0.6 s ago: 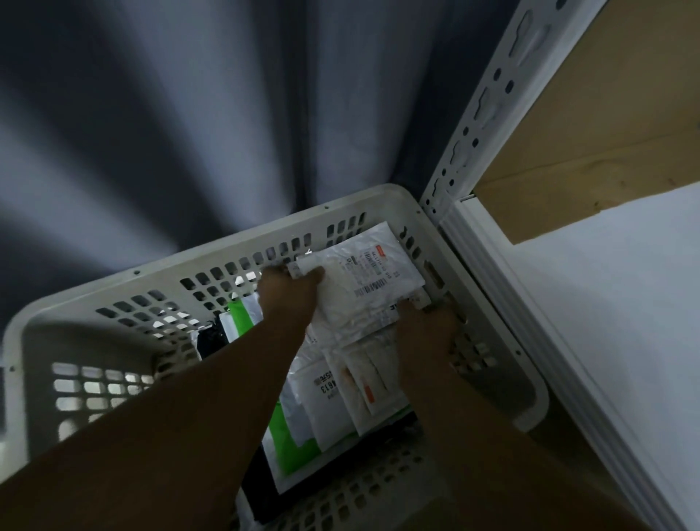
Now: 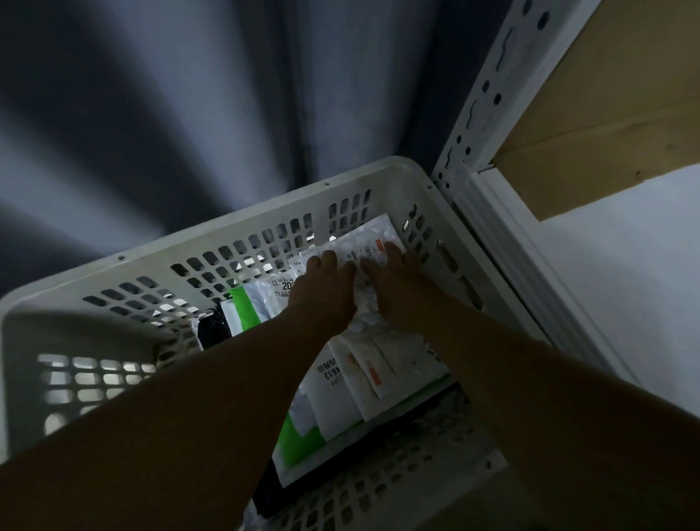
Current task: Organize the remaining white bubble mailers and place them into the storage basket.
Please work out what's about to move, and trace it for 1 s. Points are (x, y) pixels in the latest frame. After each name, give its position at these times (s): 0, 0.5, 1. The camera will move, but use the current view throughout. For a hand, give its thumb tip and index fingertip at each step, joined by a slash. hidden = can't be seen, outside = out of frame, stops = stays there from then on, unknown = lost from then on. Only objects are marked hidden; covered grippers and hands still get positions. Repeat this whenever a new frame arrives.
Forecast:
left hand: (355, 306)/(351, 260) (379, 375)/(364, 275) (367, 381)/(358, 288)
right hand: (374, 296)/(364, 255) (406, 353)/(384, 269) (384, 335)/(376, 279)

